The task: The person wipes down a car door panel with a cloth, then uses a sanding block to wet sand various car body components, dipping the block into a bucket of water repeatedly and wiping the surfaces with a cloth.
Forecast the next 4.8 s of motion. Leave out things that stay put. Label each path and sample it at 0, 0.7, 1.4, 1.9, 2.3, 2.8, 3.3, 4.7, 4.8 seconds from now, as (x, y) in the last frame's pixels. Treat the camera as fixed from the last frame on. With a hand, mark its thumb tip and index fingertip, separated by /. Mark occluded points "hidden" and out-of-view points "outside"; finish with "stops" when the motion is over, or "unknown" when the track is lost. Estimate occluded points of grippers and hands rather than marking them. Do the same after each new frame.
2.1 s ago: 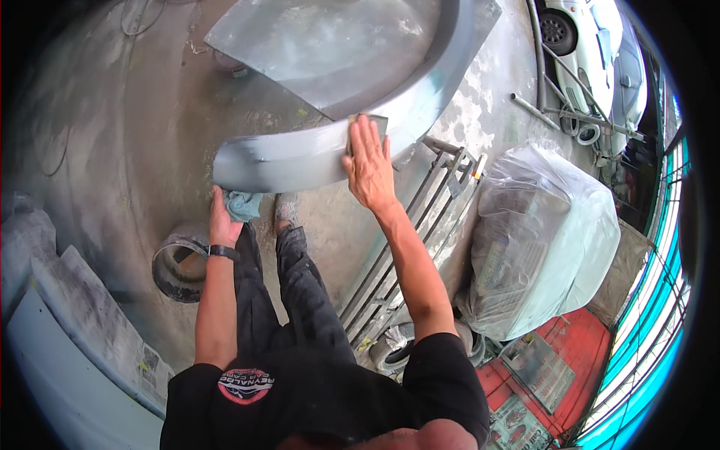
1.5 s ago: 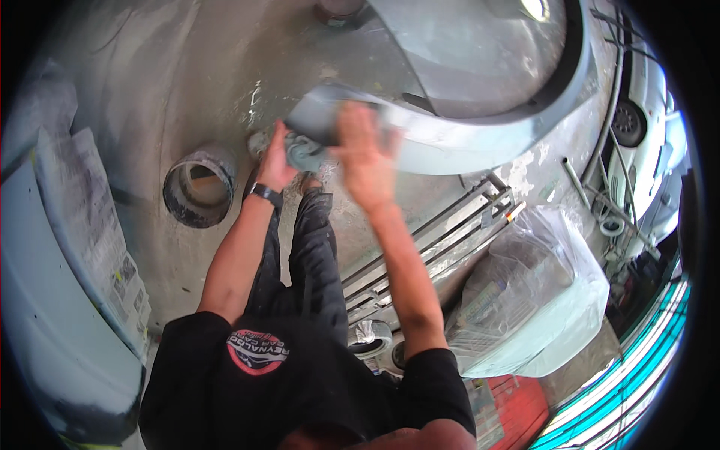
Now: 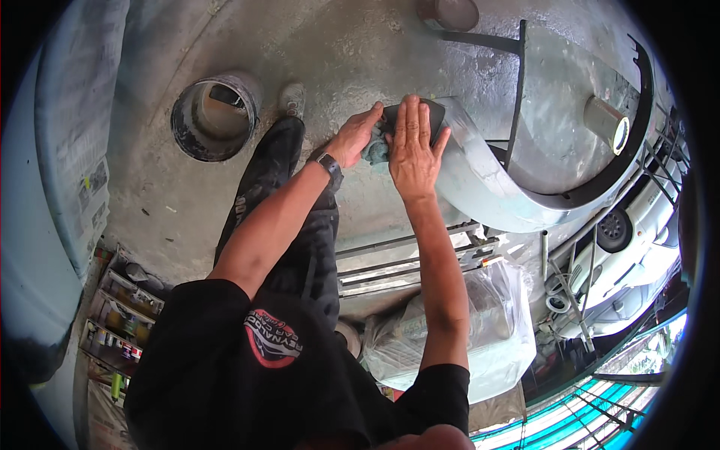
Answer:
teal cloth: (377, 147) (374, 142) (374, 142) (365, 141) (351, 134) (358, 139) (373, 148) (349, 132) (341, 127)
yellow and black sanding block: (414, 117) (421, 154) (470, 185) (492, 201) (488, 196) (509, 211) (439, 114) (532, 206) (555, 211)
left hand: (377, 100)/(387, 115) (381, 105)/(390, 122) (372, 104)/(382, 128) (365, 99)/(372, 115) (359, 90)/(366, 107) (357, 91)/(370, 112) (371, 107)/(383, 121) (356, 90)/(362, 110) (349, 85)/(353, 103)
right hand: (392, 145)/(405, 113) (408, 170)/(403, 142) (442, 186)/(464, 169) (473, 197)/(503, 195) (473, 188)/(497, 191) (488, 196)/(516, 196) (409, 130)/(435, 99) (524, 197)/(542, 201) (551, 204)/(558, 211)

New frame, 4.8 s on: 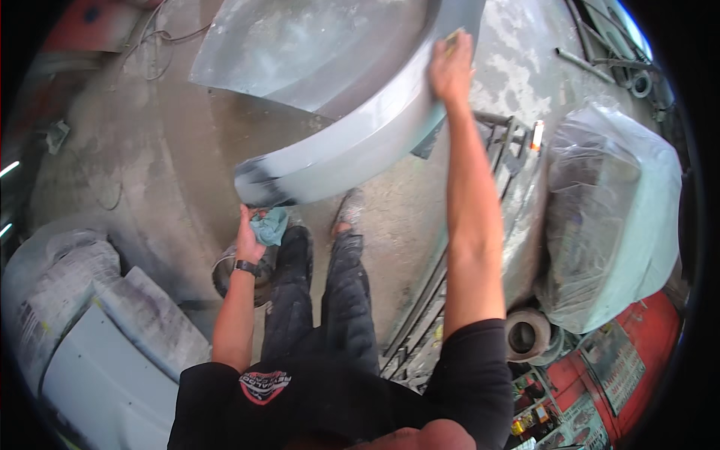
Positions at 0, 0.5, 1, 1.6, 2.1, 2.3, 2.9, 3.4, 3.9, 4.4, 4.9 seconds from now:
teal cloth: (269, 225) (247, 222) (233, 218) (241, 220) stops
yellow and black sanding block: (452, 44) (287, 193) (269, 205) (404, 119) (440, 90) (376, 141) (342, 150) (279, 201) (373, 130) (438, 63) (448, 72)
left hand: (240, 206)/(260, 207) (233, 191)/(244, 197) (232, 188)/(241, 198) (226, 184)/(236, 195) (224, 187)/(233, 200) (220, 186)/(232, 201) (227, 187)/(233, 196) (233, 186)/(240, 200) (230, 186)/(237, 196) (229, 186)/(237, 201) (224, 187)/(233, 194)
right hand: (435, 49)/(458, 39) (270, 196)/(292, 170) (253, 205)/(291, 188) (354, 120)/(401, 125) (403, 85)/(441, 90) (353, 126)/(397, 124) (315, 149)/(353, 128) (274, 209)/(287, 185) (348, 127)/(385, 113) (418, 64)/(444, 54) (428, 72)/(453, 69)

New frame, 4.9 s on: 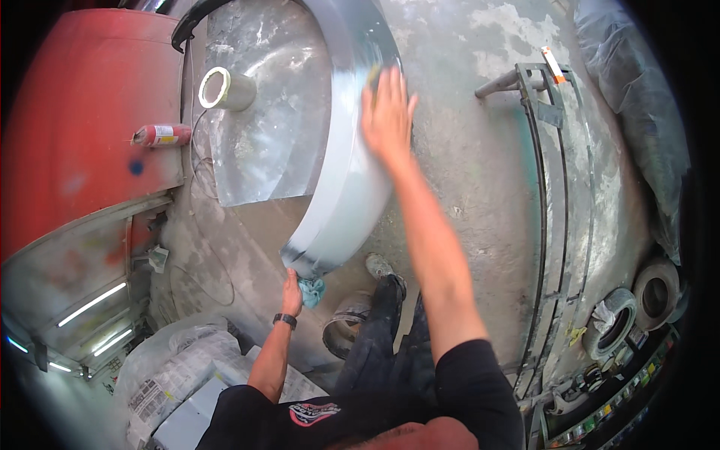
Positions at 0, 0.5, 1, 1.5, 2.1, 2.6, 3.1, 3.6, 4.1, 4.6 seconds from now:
teal cloth: (312, 291) (311, 292) (302, 303) (296, 308) (299, 312) (298, 311) (295, 309) (291, 307) (302, 306) (314, 290)
yellow and black sanding block: (382, 81) (380, 58) (349, 222) (367, 203) (391, 63) (395, 120) (305, 287) (329, 280) (369, 174) (343, 290)
left hand: (287, 270)/(302, 271) (285, 270)/(301, 270) (275, 276)/(296, 280) (266, 278)/(288, 283) (269, 284)/(288, 291) (268, 285)/(284, 287) (274, 283)/(289, 280) (270, 277)/(292, 281) (274, 274)/(295, 283) (291, 268)/(308, 275)
right hand: (363, 98)/(387, 74) (363, 83)/(388, 63) (323, 236)/(356, 207) (339, 215)/(377, 195) (372, 69)/(391, 69) (365, 129)/(391, 117) (288, 308)/(313, 283) (306, 285)/(340, 263) (338, 199)/(372, 167) (339, 316)/(334, 289)

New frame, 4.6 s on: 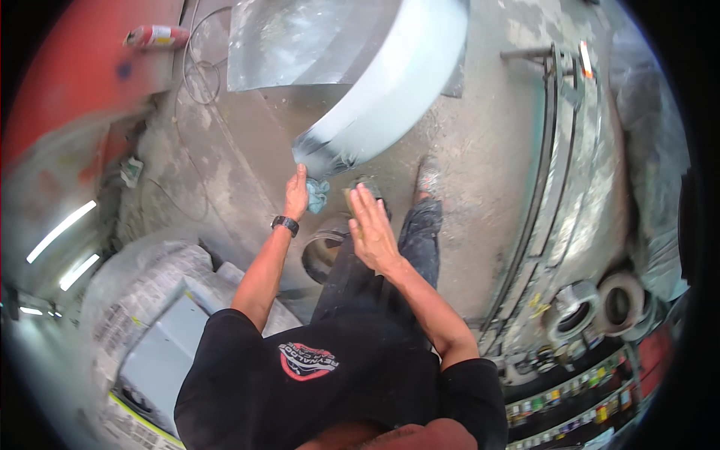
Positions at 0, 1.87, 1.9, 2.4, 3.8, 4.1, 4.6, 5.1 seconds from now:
teal cloth: (317, 195) (376, 329) (375, 325) (323, 202) (329, 189) (319, 191) stops
yellow and black sanding block: (361, 193) (327, 255) (327, 246) (381, 98) outside outside (390, 39) (293, 139)
left hand: (299, 166)/(312, 179) (366, 321)/(369, 319) (365, 317)/(368, 315) (308, 184)/(305, 177) (324, 165)/(326, 171) (320, 166)/(316, 180) (323, 170)/(311, 177) (321, 169)/(306, 176)
right hand: (351, 221)/(352, 190) (331, 255)/(328, 245) (333, 252)/(328, 239) (365, 112)/(372, 78) outside (428, 10)/outside (392, 68)/(393, 53) (297, 147)/(307, 130)

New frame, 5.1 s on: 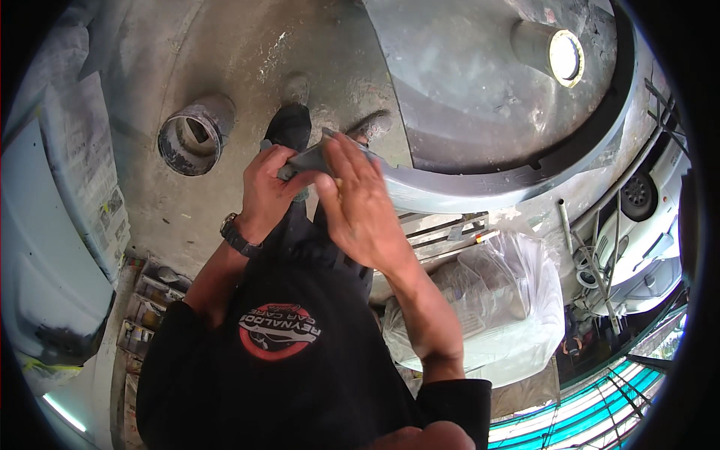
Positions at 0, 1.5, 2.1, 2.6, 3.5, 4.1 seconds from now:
yellow and black sanding block: (341, 147) (459, 184) (410, 178) (484, 192) (485, 191) (501, 192)
right hand: (345, 182)/(357, 151) (467, 197)/(467, 186) (429, 193)/(422, 176) (455, 201)/(456, 184) (488, 201)/(486, 188) (480, 208)/(495, 182)

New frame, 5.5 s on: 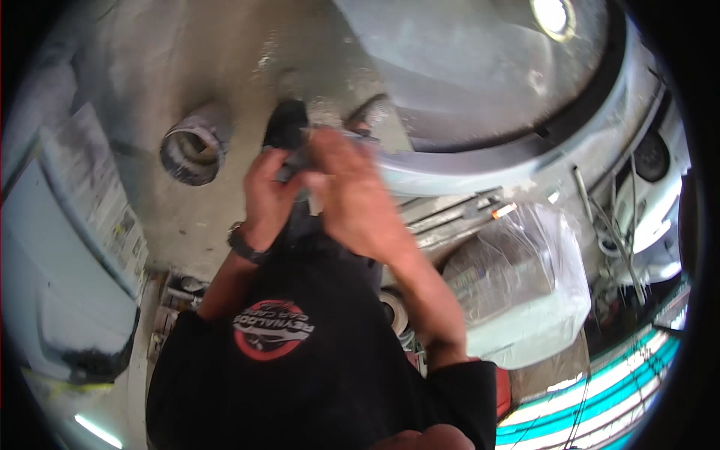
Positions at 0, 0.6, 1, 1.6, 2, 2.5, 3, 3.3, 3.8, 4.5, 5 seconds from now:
teal cloth: (292, 186) (281, 183) (275, 169) (263, 149) (260, 147) (251, 147) (240, 141) (239, 140) (256, 142) (247, 150) (177, 179)
yellow and black sanding block: (323, 142) (480, 151) (484, 156) (526, 134) (554, 129) (571, 122) (554, 134) (545, 136) (569, 115) (457, 169) (483, 173)
left hand: (305, 171)/(289, 161) (302, 163)/(281, 156) (291, 151)/(275, 145) (276, 122)/(265, 122) (270, 121)/(261, 121) (260, 117)/(252, 118) (251, 111)/(245, 113) (248, 110)/(242, 110) (264, 113)/(255, 112) (258, 123)/(246, 112) (155, 157)/(172, 158)
right hand: (321, 178)/(330, 141) (489, 161)/(490, 148) (461, 166)/(485, 145) (506, 125)/(538, 123) (542, 117)/(560, 128) (560, 111)/(570, 121) (548, 127)/(548, 134) (548, 124)/(548, 136) (560, 99)/(575, 116) (438, 169)/(464, 163) (473, 171)/(492, 162)

